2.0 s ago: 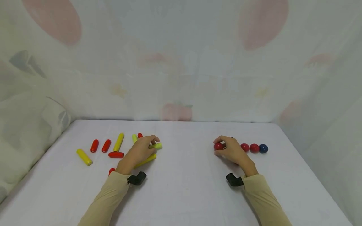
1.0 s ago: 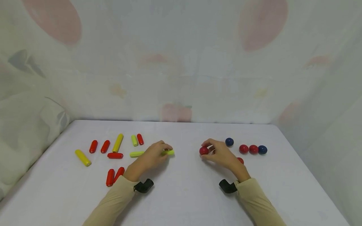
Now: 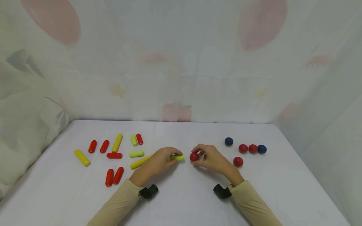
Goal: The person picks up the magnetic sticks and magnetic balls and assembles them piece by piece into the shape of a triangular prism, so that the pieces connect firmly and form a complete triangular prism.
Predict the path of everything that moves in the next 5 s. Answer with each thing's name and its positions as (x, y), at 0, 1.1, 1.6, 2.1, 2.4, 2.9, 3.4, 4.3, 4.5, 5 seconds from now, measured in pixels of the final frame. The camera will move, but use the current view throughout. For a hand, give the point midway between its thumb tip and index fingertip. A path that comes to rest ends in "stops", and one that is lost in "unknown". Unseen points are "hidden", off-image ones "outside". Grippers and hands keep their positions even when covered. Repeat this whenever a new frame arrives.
light green magnetic stick: (178, 158) (180, 163) (179, 163) (179, 164) (179, 164) (179, 164) (180, 164) (183, 165) (185, 163) (188, 164)
red magnetic ball: (194, 157) (191, 160) (190, 164) (190, 165) (189, 166) (188, 169) (185, 174) (180, 173) (179, 172) (178, 167)
blue magnetic ball: (228, 141) (228, 141) (228, 141) (228, 141) (228, 141) (228, 141) (223, 144) (215, 147) (212, 148) (207, 151)
left hand: (176, 159) (177, 165) (177, 165) (176, 165) (176, 165) (176, 166) (177, 165) (183, 177) (181, 176) (179, 169)
right hand: (189, 159) (187, 162) (199, 150) (210, 144) (215, 141) (219, 143) (218, 145) (209, 149) (206, 150) (201, 153)

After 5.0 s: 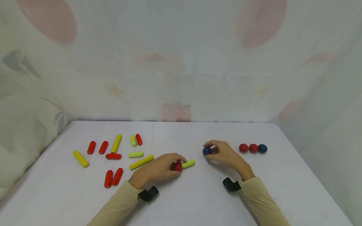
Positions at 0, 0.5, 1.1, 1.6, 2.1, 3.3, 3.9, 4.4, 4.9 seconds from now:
light green magnetic stick: (136, 154) (136, 154) (136, 154) (136, 154) hidden (137, 153) (149, 152) (159, 158) (168, 164)
red magnetic ball: (178, 167) (177, 166) (175, 162) (175, 162) (175, 161) (175, 161) (175, 158) (175, 155) (175, 155)
blue magnetic ball: (207, 151) (202, 158) (198, 160) stops
left hand: (179, 169) (178, 169) (176, 165) (169, 158) (158, 155) (138, 156) (149, 154) (158, 161) (167, 165)
right hand: (201, 153) (196, 160) (192, 162) stops

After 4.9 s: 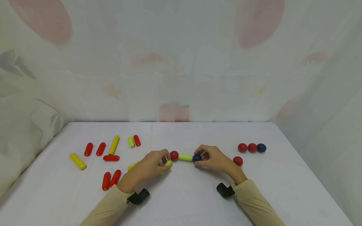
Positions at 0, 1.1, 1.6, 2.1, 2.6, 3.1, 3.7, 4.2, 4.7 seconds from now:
light green magnetic stick: (167, 165) (174, 172) (174, 173) (177, 172) stops
red magnetic ball: (238, 161) (238, 161) (238, 161) (238, 161) (238, 161) (238, 161) (238, 161) (234, 161) (220, 163)
right hand: (191, 160) (191, 160) (191, 159) (197, 156) (210, 158) (224, 160) (231, 164) (228, 164) (215, 167)

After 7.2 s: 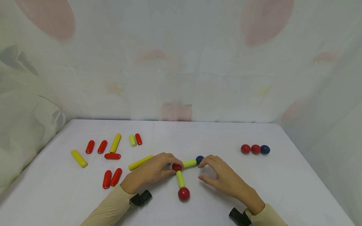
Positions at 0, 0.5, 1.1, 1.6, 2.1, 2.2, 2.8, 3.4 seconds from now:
light green magnetic stick: (189, 164) (190, 168) (192, 169) (192, 170) stops
blue magnetic ball: (200, 161) (202, 169) (205, 172) (205, 172) (205, 172) (205, 172) (204, 174) (205, 176)
red magnetic ball: (184, 194) (175, 195) (174, 195) (173, 195) (173, 195) (173, 195) (172, 195) (170, 194)
left hand: (175, 171) (173, 167) (156, 150) (145, 144) (136, 141) (135, 141) (133, 145) (129, 146)

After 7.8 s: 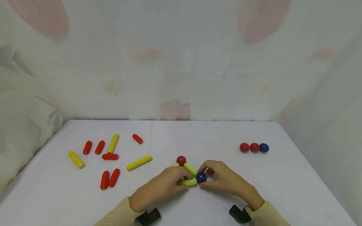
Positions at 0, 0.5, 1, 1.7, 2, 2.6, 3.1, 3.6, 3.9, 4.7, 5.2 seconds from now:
red magnetic ball: hidden hidden (167, 179) (174, 182) stops
left hand: (186, 186) (185, 184) (170, 182) (175, 186) (175, 186) (178, 187) (177, 182) (158, 158) (150, 150) (143, 149) (141, 148)

